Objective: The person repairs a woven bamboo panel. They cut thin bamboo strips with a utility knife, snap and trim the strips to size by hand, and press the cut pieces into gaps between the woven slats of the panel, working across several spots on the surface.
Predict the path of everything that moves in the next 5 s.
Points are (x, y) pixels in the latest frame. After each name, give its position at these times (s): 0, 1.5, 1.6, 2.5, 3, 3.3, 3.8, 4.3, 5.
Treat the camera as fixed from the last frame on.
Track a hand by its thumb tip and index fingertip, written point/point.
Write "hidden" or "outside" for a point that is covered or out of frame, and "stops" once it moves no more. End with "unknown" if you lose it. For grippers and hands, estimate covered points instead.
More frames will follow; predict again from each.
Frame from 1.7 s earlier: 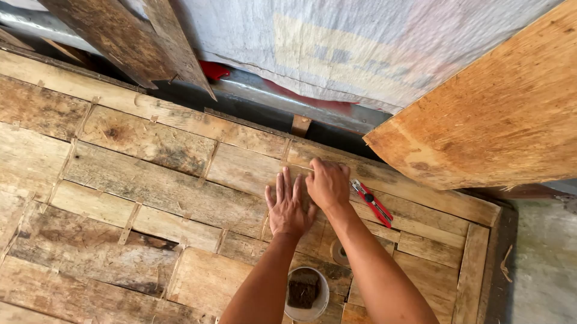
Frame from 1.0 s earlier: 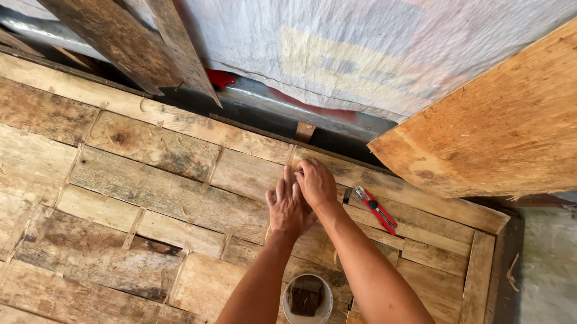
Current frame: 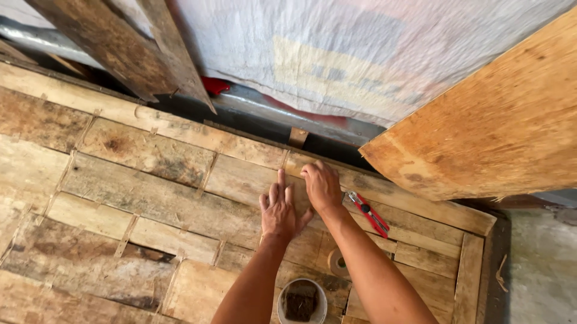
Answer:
red utility knife: (367, 213) (309, 194) (306, 192) (299, 190) (298, 188) (290, 186) (300, 187) stops
left hand: (310, 212)/(288, 182) (287, 183)/(284, 168) (286, 183)/(283, 169) (279, 179)/(280, 171) (277, 186)/(281, 170) (277, 188)/(280, 176) (284, 173)/(282, 171) stops
right hand: (303, 171)/(304, 172) (307, 205)/(315, 191) (302, 202)/(310, 187) (295, 198)/(303, 185) (291, 198)/(301, 190) (288, 194)/(295, 186) (294, 194)/(304, 183) stops

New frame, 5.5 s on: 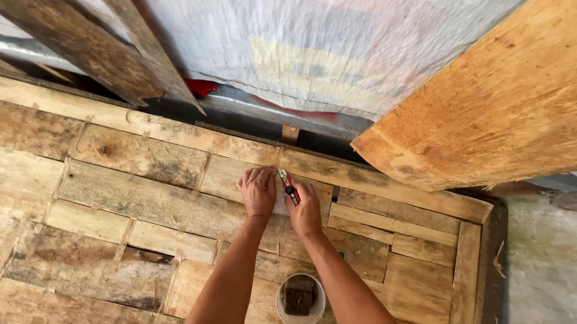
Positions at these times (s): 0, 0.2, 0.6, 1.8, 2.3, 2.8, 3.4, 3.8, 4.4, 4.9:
red utility knife: (289, 187) (290, 188) (287, 184) (294, 206) (298, 209) stops
left hand: (273, 174)/(272, 171) (272, 173)/(272, 169) (271, 170)/(271, 166) (279, 174)/(278, 170) (283, 176)/(279, 163) (286, 173)/(281, 152) (283, 168)/(282, 153) (291, 170)/(282, 154) (294, 175)/(282, 155) (294, 175)/(280, 154)
right hand: (286, 196)/(291, 183) (286, 195)/(292, 182) (285, 197)/(289, 183) (284, 176)/(285, 171) (327, 158)/(329, 148) (314, 175)/(316, 157) (341, 182)/(343, 170) (328, 184)/(341, 170) (342, 186)/(345, 174) (347, 206)/(357, 197)

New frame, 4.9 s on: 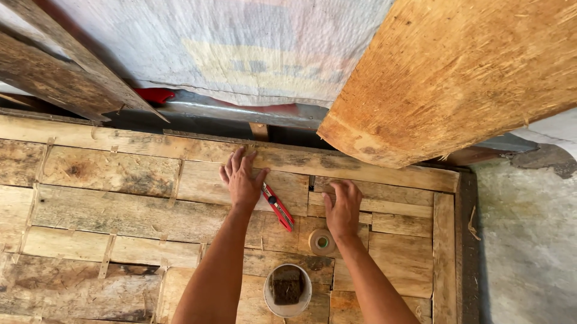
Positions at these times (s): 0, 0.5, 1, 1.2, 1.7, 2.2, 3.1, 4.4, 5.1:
red utility knife: (277, 206) (272, 199) (310, 196) (324, 201) (332, 204) (327, 202) (328, 201) (314, 197) (329, 193)
left hand: (270, 171)/(253, 153) (268, 171)/(253, 153) (265, 172)/(267, 158) (281, 174)/(274, 154) (281, 175)/(275, 154) (300, 185)/(275, 154) (301, 185)/(274, 154) (294, 215)/(278, 156) (295, 195)/(278, 155)
right hand: (323, 194)/(332, 184) (273, 209)/(279, 194) (308, 206)/(313, 196) (322, 211)/(328, 201) (330, 213)/(336, 196) (327, 210)/(331, 194) (329, 208)/(333, 191) (300, 218)/(325, 176) (321, 200)/(334, 184)

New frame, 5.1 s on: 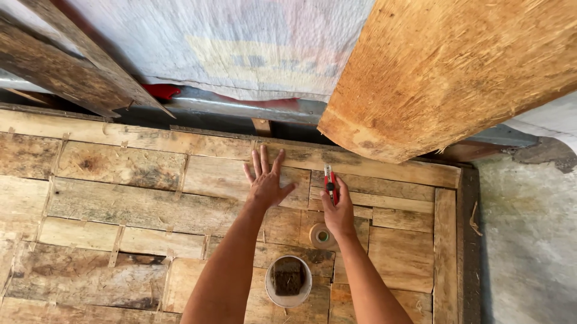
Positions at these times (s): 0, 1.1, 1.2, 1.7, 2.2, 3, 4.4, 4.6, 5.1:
red utility knife: (331, 185) (367, 216) (367, 215) (366, 220) stops
brown tape roll: (322, 236) (322, 236) (322, 236) (322, 236) (321, 238) (344, 323) outside outside outside
left hand: (297, 186)/(281, 148) (291, 186)/(281, 157) (292, 187)/(281, 157) (291, 192)/(287, 168) (294, 230)/(298, 230) outside outside outside outside
right hand: (322, 191)/(335, 176) (361, 223)/(374, 216) (361, 224)/(373, 217) (329, 233)/(337, 214) (313, 251)/(327, 223) (354, 318)/(346, 312) outside outside outside

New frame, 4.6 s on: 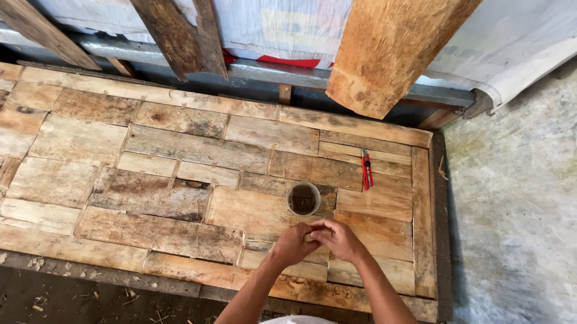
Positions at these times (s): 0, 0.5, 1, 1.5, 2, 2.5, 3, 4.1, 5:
brown tape roll: (311, 237) (303, 238) (304, 240) (302, 237) (276, 219) stops
plastic cup with dark sponge: (303, 199) (303, 199) (303, 199) (303, 199) (303, 199) (306, 199) (360, 201) (374, 201) (374, 201)
strip of brown tape: hidden (324, 235) (318, 250) (313, 239) (324, 230) (319, 229) (354, 231) (367, 221) (371, 212)
left hand: (322, 244)/(318, 234) (318, 243)/(306, 241) (312, 248)/(305, 244) (308, 236)/(306, 239) (288, 221)/(277, 213) (288, 216)/(277, 211) (326, 218)/(320, 215) (377, 230)/(374, 218) (367, 212)/(369, 212)
right hand: (312, 236)/(310, 229) (335, 234)/(339, 235) (316, 239)/(316, 239) (311, 236)/(314, 240) (324, 206)/(324, 209) (318, 206)/(317, 207) (372, 211)/(371, 211) (380, 210)/(382, 205) (372, 209)/(369, 214)

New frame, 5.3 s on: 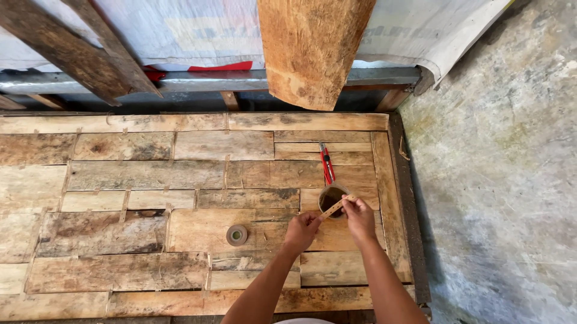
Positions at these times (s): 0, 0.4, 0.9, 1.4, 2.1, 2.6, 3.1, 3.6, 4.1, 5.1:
strip of brown tape: (333, 209) (337, 199) (339, 198) (334, 201) (312, 225) (308, 226) (307, 217) (287, 186) (274, 152) (274, 151)
left hand: (321, 217)/(319, 225) (328, 208)/(321, 221) (330, 205)/(323, 220) (320, 216)/(316, 229) (293, 243)/(289, 257) (290, 245)/(286, 259) (288, 242)/(285, 255) (277, 218)/(282, 222) (273, 178)/(276, 183) (274, 176)/(277, 181)
right hand: (343, 200)/(341, 197) (345, 187)/(364, 180) (327, 206)/(354, 201) (328, 202)/(353, 202) (334, 198)/(349, 206) (328, 202)/(336, 204) (327, 193)/(327, 193) (298, 155)/(301, 155) (272, 122)/(276, 120) (273, 123)/(276, 124)

